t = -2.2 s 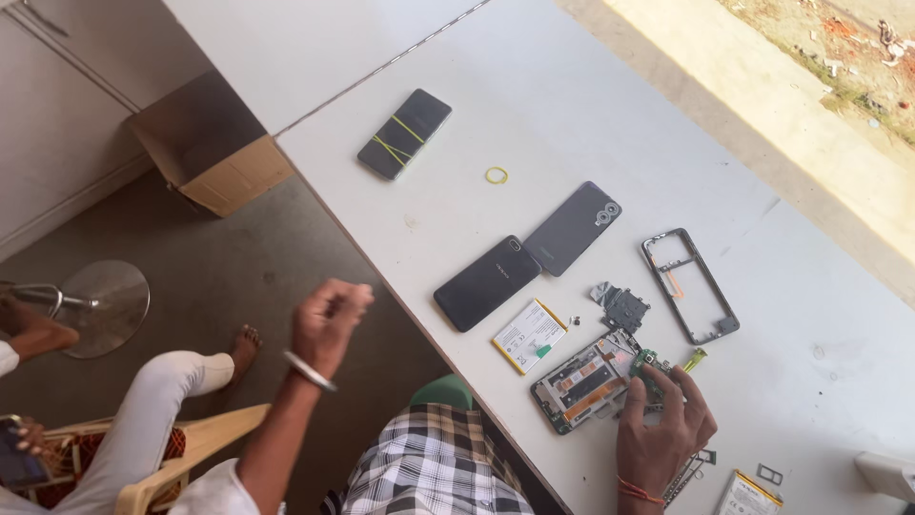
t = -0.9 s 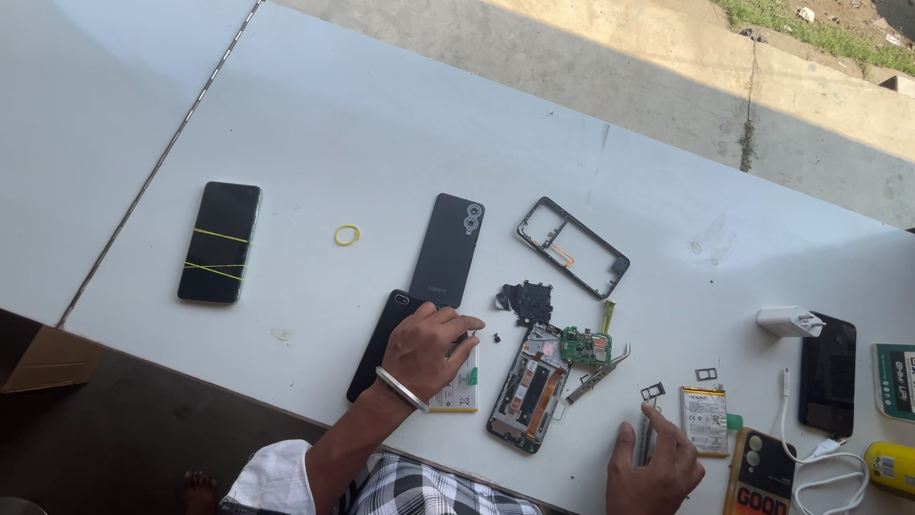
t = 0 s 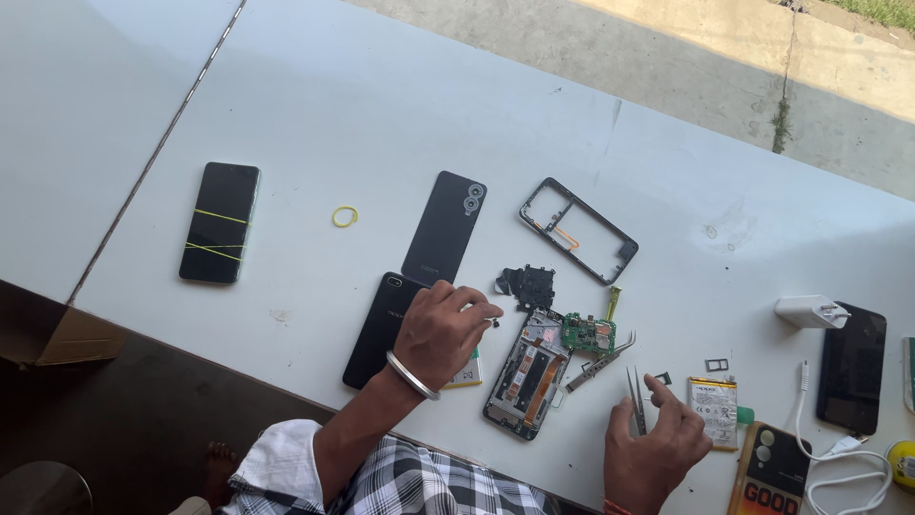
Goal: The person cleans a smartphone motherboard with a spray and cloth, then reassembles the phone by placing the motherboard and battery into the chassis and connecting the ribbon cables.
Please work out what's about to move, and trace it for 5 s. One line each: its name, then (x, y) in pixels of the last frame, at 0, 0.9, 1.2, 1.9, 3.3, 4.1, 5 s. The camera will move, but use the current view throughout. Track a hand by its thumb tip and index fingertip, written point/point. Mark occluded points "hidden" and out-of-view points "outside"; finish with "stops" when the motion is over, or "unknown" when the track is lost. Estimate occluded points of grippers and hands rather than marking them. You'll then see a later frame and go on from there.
green smartphone motherboard: (589, 335) (593, 338) (637, 368) (577, 365) (655, 291) stops
open phone chassis with orange ribbon cables: (528, 373) (528, 381) (528, 376) (530, 384) (573, 410) (540, 385) (540, 386)
left hand: (486, 327)/(495, 313) (532, 370)/(536, 343) (530, 371)/(544, 305) (541, 338)/(548, 323) (512, 416)/(502, 409) (519, 312)/(528, 330) (525, 332)/(528, 325)
right hand: (628, 406)/(648, 383) (598, 352)/(613, 331) (649, 375)/(654, 370) (589, 375)/(589, 356) (566, 393)/(591, 389) (560, 380)/(539, 377) (553, 380)/(542, 378)

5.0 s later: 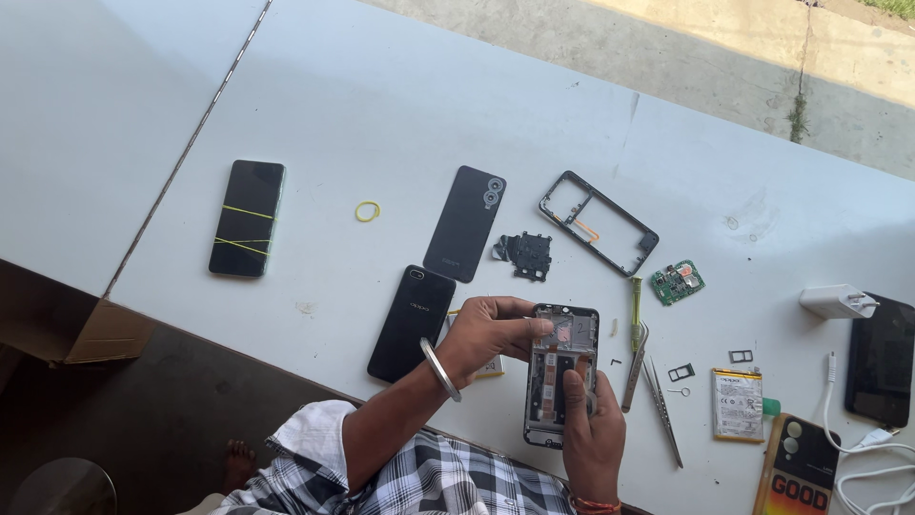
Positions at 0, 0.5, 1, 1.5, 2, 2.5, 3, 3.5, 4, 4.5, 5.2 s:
green smartphone motherboard: (676, 282) (676, 282) (676, 282) (683, 286) (630, 392) (661, 452) (652, 445) (649, 440) (643, 430) (642, 433) (637, 424)
open phone chassis with orange ribbon cables: (562, 376) (557, 376) (341, 297) (336, 284) stops
left hand: (545, 324)/(547, 318) (553, 330)/(532, 334) (346, 259)/(316, 247) (443, 269)/(422, 234) (580, 370)/(593, 360) (588, 430)/(600, 415) (584, 429)/(595, 415) (583, 427)/(593, 413) (581, 419)/(596, 415) (575, 414)/(591, 426) (573, 405)/(588, 417)
right hand: (573, 373)/(561, 372) (566, 370)/(560, 376) (625, 379)/(616, 376) (658, 297)/(710, 289) (622, 411)/(654, 375) (678, 496)/(699, 448) (673, 486)/(682, 449) (657, 490)/(683, 446) (647, 473)/(675, 428) (642, 474)/(671, 432) (636, 461)/(669, 419)

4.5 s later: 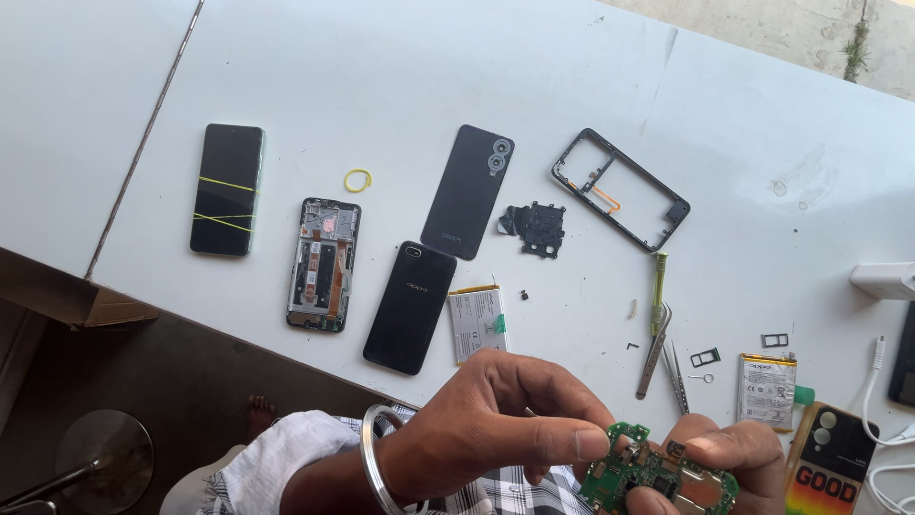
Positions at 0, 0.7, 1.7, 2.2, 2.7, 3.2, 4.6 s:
green smartphone motherboard: (656, 473) (653, 468) (644, 467) (642, 467) (641, 468) (634, 467) (633, 467)
left hand: (579, 429)/(598, 435) (578, 418)/(595, 424) (579, 424)/(596, 425) (577, 425)/(597, 424) (578, 427)/(593, 428) (577, 430)/(590, 423) (578, 451)/(589, 437)
right hand: (653, 477)/(689, 434) (648, 467)/(688, 424) (635, 458)/(676, 417) (636, 463)/(673, 425) (636, 461)/(670, 423) (624, 455)/(667, 420) (626, 456)/(663, 419)

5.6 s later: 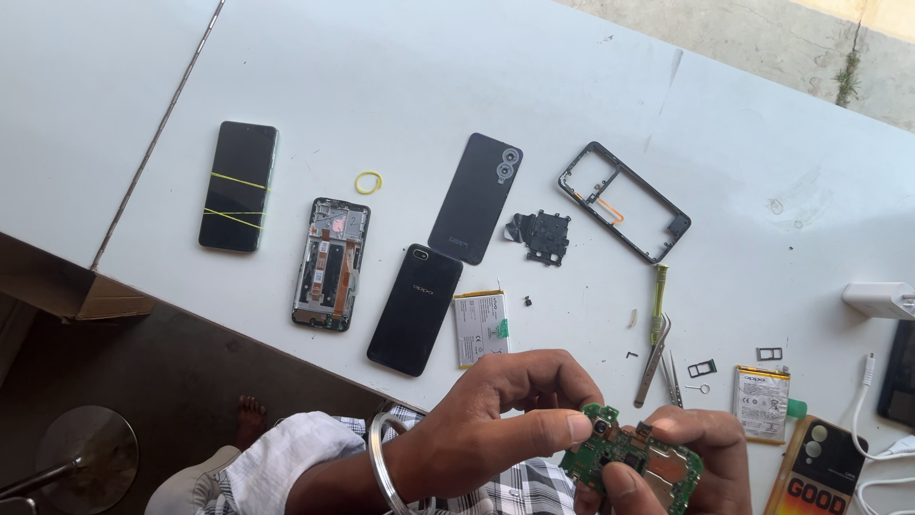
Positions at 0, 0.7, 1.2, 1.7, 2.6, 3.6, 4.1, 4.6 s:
green smartphone motherboard: (632, 459) (561, 379) (524, 310) (548, 331) (561, 360) (549, 378) (545, 386) (546, 390)
clear spray bottle: hidden outside outside outside (609, 440) (595, 421) (586, 423) (585, 424)
left hand: (571, 425)/(588, 426) (534, 355)/(538, 359) (500, 291)/(501, 292) (518, 309)/(519, 317) (542, 315)/(547, 332) (565, 348)/(555, 361) (563, 355)/(556, 369) (564, 358)/(558, 371)
right hand: (613, 453)/(655, 420) (555, 384)/(578, 363) (818, 505)/outside unknown

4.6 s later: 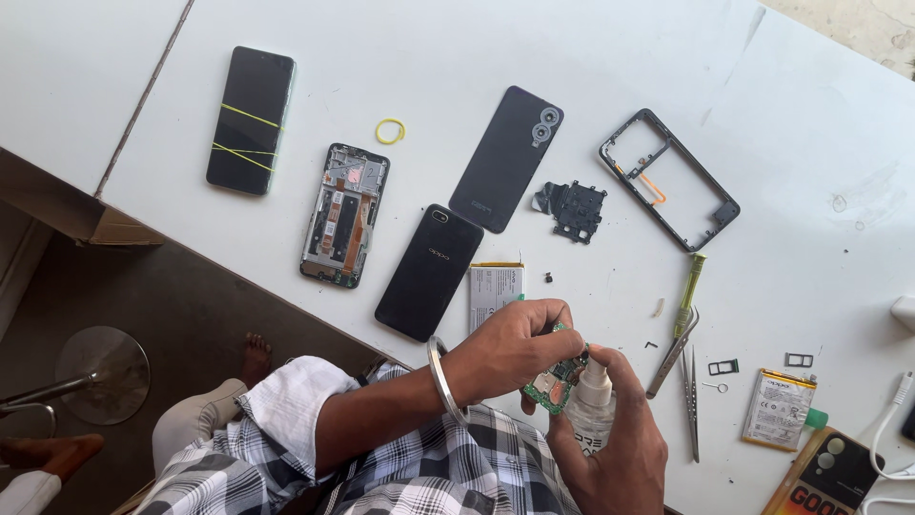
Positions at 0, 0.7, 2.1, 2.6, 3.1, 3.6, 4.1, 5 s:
green smartphone motherboard: (555, 372) (556, 375) (552, 330) (539, 329) (433, 249) (462, 334) (426, 420) (378, 429)
clear spray bottle: (590, 409) (590, 409) hidden outside outside outside stops
left hand: (579, 342)/(570, 353) (580, 341)/(570, 355) (559, 306)/(560, 315) (536, 300)/(538, 309) (417, 222)/(429, 225) (456, 308)/(466, 309) (417, 397)/(427, 394) (363, 410)/(378, 409)

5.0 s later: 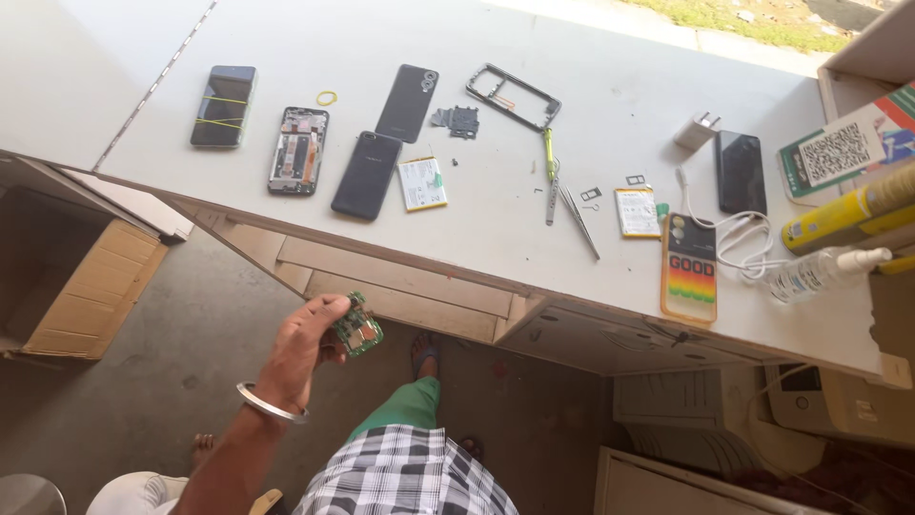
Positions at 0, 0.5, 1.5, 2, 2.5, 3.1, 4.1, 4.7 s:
green smartphone motherboard: (355, 326) (399, 283) (448, 195) (460, 205) (475, 223) (483, 225) (487, 230) (490, 250)
small olive cleaning cloth: hidden hidden (492, 206) (494, 212) (490, 189) (496, 183) (493, 215) (502, 225)
left hand: (338, 303)/(352, 311) (388, 260)/(400, 268) (449, 170)/(457, 182) (456, 182)/(462, 196) (475, 190)/(474, 207) (483, 194)/(487, 209) (484, 193)/(485, 207) (483, 206)/(488, 223)
right hand: (525, 436)/(534, 424) (492, 330)/(498, 318) (551, 264)/(577, 254) (525, 262)/(534, 257) (507, 219)/(511, 215) (502, 217)/(510, 213) (510, 229)/(513, 224) (526, 237)/(518, 240)

